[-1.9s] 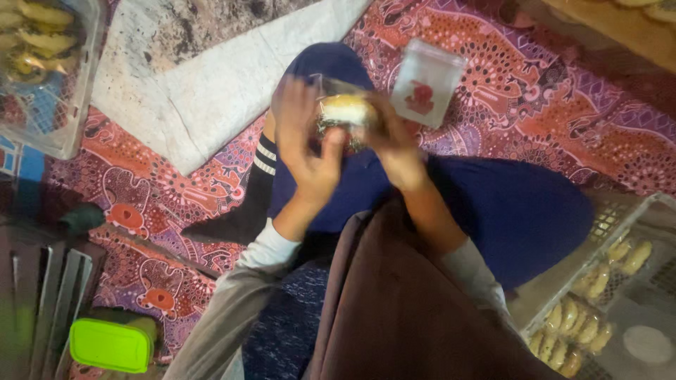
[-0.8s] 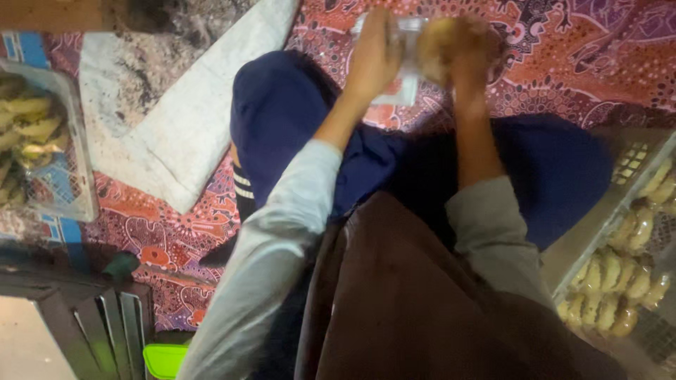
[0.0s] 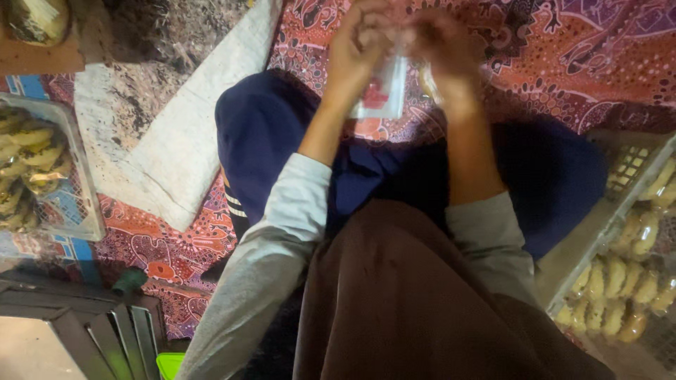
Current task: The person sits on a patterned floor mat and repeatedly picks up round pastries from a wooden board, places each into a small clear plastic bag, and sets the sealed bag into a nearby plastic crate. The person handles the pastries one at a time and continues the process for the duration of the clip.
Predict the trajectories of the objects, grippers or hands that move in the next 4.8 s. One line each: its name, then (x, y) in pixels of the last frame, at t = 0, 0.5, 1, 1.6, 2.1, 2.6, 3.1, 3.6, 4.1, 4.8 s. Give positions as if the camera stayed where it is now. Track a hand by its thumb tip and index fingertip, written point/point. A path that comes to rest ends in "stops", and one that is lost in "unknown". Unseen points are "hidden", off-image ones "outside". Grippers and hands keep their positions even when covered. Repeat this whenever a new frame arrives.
sprinkle and cheese donut: hidden hidden hidden hidden hidden outside (383, 38) (361, 88) (203, 361) outside
clear plastic bag with red logo: (393, 40) (410, 38) (423, 62) outside outside outside outside outside (303, 169) (281, 204)
left hand: (383, 37)/(383, 5) (418, 40)/outside (392, 29)/(392, 20) (452, 73)/outside outside outside (377, 1)/outside (393, 72)/(347, 18) (286, 204)/(286, 195) (266, 195)/(272, 182)
right hand: (406, 38)/(409, 33) (415, 61)/(412, 42) (445, 49)/(442, 32) (444, 53)/outside outside (450, 40)/outside (394, 34)/outside (366, 35)/outside (325, 169)/(325, 146) (267, 189)/(247, 178)

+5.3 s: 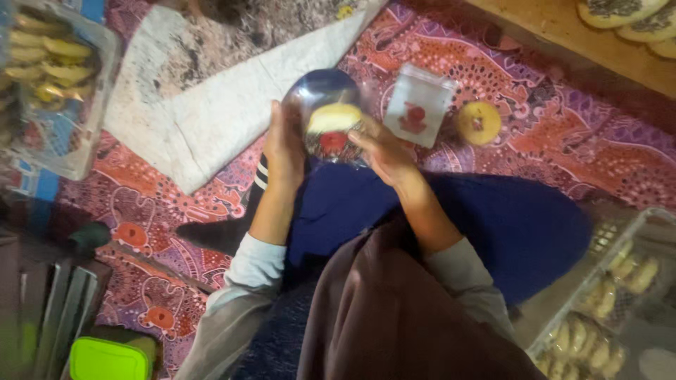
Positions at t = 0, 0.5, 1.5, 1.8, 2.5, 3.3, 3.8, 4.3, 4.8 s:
bagged sprinkle donut: (477, 122) (477, 122) (465, 130) (500, 134) hidden hidden hidden hidden hidden
sprinkle and cheese donut: (335, 132) (318, 83) (502, 127) (602, 154) hidden hidden hidden hidden hidden
sprinkle and cheese donut: (618, 9) (618, 9) (618, 9) (618, 9) (618, 9) (618, 9) (618, 9) (618, 9) outside
clear plastic bag with red logo: (335, 125) (313, 90) (464, 127) (500, 130) hidden hidden hidden hidden hidden
clear plastic bag with red logo: hidden hidden hidden hidden hidden (462, 63) (526, 30) (496, 22) outside
left hand: (284, 103)/(302, 89) (264, 98)/(273, 106) (458, 115)/(438, 112) (478, 110)/(478, 117) (454, 42)/(458, 17) (457, 30)/outside (496, 59)/(492, 31) outside outside
right hand: (353, 130)/(346, 106) (353, 74)/(356, 89) (483, 107)/(502, 100) (519, 136)/(536, 120) outside (482, 53)/(484, 38) (542, 50)/(572, 1) (488, 47)/(486, 35) (593, 12)/outside

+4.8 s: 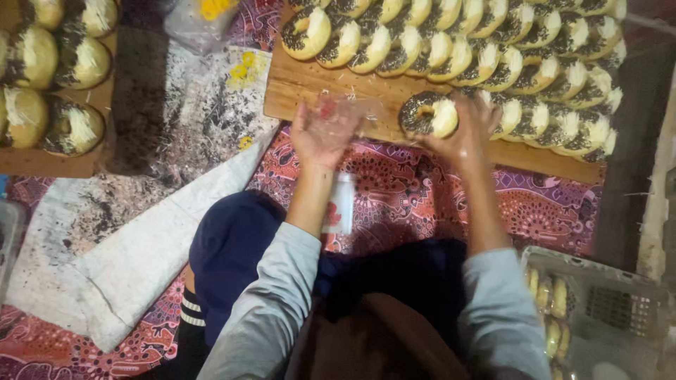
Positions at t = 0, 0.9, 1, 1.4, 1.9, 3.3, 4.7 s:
sprinkle and cheese donut: (428, 116) (298, 212) (278, 247) (234, 309) (230, 293) (372, 208) (366, 224)
clear plastic bag with red logo: (340, 114) (300, 206) (282, 239) (241, 291) (233, 284) (372, 208) (366, 222)
left hand: (301, 107)/(320, 107) (321, 243)/(315, 218) (279, 251)/(280, 245) (222, 258)/(232, 250) (215, 269)/(223, 259) (323, 203)/(323, 183) (366, 147)/(363, 135)
right hand: (414, 143)/(452, 102) (327, 216)/(324, 186) (299, 245)/(294, 217) (243, 278)/(243, 272) (293, 243)/(289, 232) (381, 194)/(386, 190) (369, 203)/(374, 192)

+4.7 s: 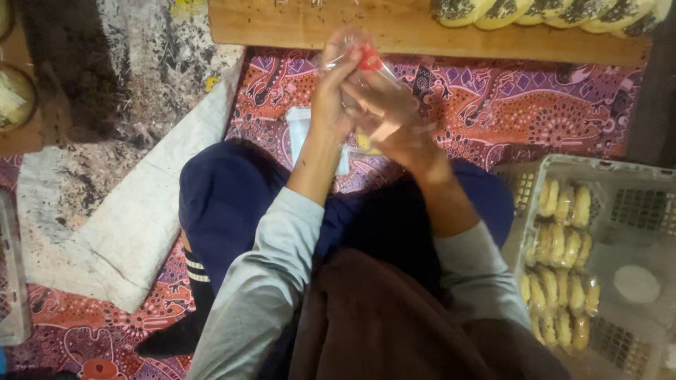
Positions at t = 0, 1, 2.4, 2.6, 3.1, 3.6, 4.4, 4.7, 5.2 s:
sprinkle and cheese donut: (463, 9) (347, 61) (236, 242) (238, 219) (235, 188) (364, 132) (401, 134) stops
clear plastic bag with red logo: (361, 68) (348, 57) (238, 230) (241, 210) (237, 186) (364, 132) hidden hidden hidden
clear plastic bag with red logo: hidden hidden hidden hidden hidden hidden (306, 99) (320, 87) (196, 22)
left hand: (354, 50)/(350, 34) (338, 73)/(348, 59) (203, 235)/(210, 224) (213, 244)/(193, 228) (213, 222)/(218, 229) (328, 153)/(322, 144) (284, 94)/(264, 69) (322, 125)/(315, 112) (177, 25)/outside
right hand: (364, 123)/(369, 108) (335, 77)/(358, 48) (282, 200)/(274, 179) (269, 227)/(256, 197) (270, 180)/(272, 184) (357, 133)/(358, 132) (317, 101)/(317, 89) (299, 104)/(299, 61) outside

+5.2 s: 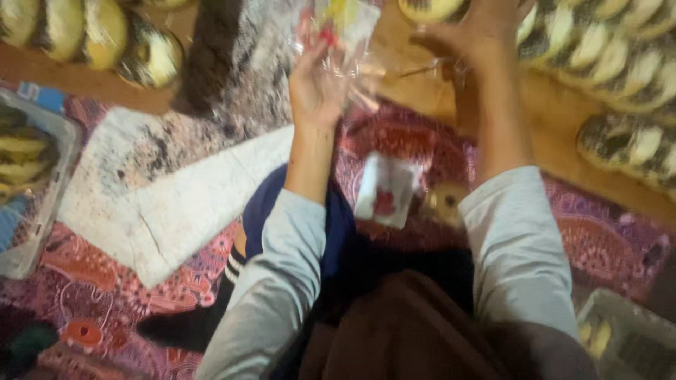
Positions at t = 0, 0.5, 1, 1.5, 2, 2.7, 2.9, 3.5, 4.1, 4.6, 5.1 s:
sprinkle and cheese donut: (448, 205) (448, 205) (448, 205) (448, 205) (448, 205) (448, 205) (448, 205) (448, 205) (435, 223) (441, 216) (453, 225)
sprinkle and cheese donut: (448, 201) (448, 201) (448, 201) (448, 201) (448, 201) (448, 201) (448, 201) (448, 201) (431, 210) (429, 206) (426, 205)
sprinkle and cheese donut: (431, 6) (384, 114) (377, 140) (305, 285) (322, 273) (312, 261) (300, 239) (309, 239) (321, 232) (437, 214) (458, 229)
clear plastic bag with red logo: (336, 53) (330, 78) (374, 139) (304, 277) (320, 269) (310, 260) (300, 240) (309, 240) (322, 232) (437, 214) (459, 230)
left hand: (321, 51)/(310, 20) (281, 65)/(304, 43) (393, 236)/(386, 175) (286, 242)/(296, 234) (309, 258)/(314, 250) (280, 242)/(293, 244) (263, 251)/(263, 266) (284, 249)/(277, 263) (293, 237)/(291, 254) (441, 194)/(424, 190) (450, 209)/(450, 198)
right hand: (416, 29)/outside (362, 133)/(407, 101) (376, 169)/(405, 121) (306, 283)/(326, 287) (338, 234)/(332, 218) (342, 231)/(334, 222) (342, 227)/(341, 229) (356, 239)/(360, 229) (410, 214)/(414, 212) (427, 203)/(446, 194) (488, 244)/(487, 207)

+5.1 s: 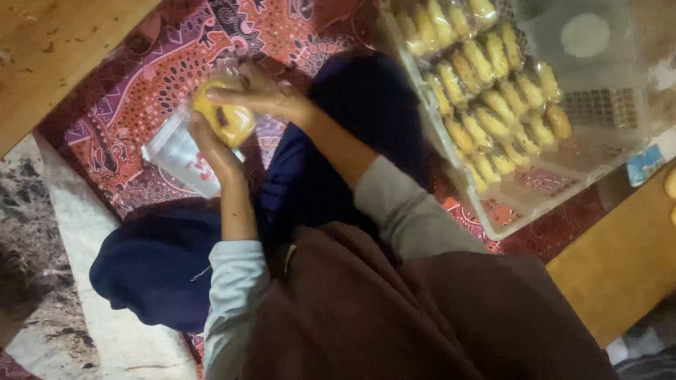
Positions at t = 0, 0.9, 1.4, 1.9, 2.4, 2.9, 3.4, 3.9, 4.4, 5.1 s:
sprinkle and cheese donut: (224, 110) (528, 4) hidden hidden hidden hidden hidden hidden hidden hidden
sprinkle and cheese donut: (222, 112) (373, 97) (350, 100) (294, 97) (258, 102) (257, 105) (252, 106) (256, 103) (287, 107) (384, 110)
clear plastic bag with red logo: (222, 112) (376, 97) (353, 100) (296, 97) (261, 102) (260, 105) (255, 106) (258, 104) (290, 107) (384, 110)
left hand: (193, 111)/(199, 94) (353, 81)/(365, 72) (330, 90)/(339, 80) (267, 92)/(278, 70) (230, 101)/(243, 78) (226, 102)/(238, 77) (224, 104)/(234, 83) (228, 102)/(240, 79) (262, 101)/(274, 81) (375, 100)/(365, 80)
right hand: (210, 110)/(195, 71) (504, 28)/outside (508, 0)/outside (434, 66)/(440, 41) (466, 17)/outside outside (478, 7)/outside (417, 38)/(414, 14) (470, 68)/(472, 59) (451, 148)/(453, 85)

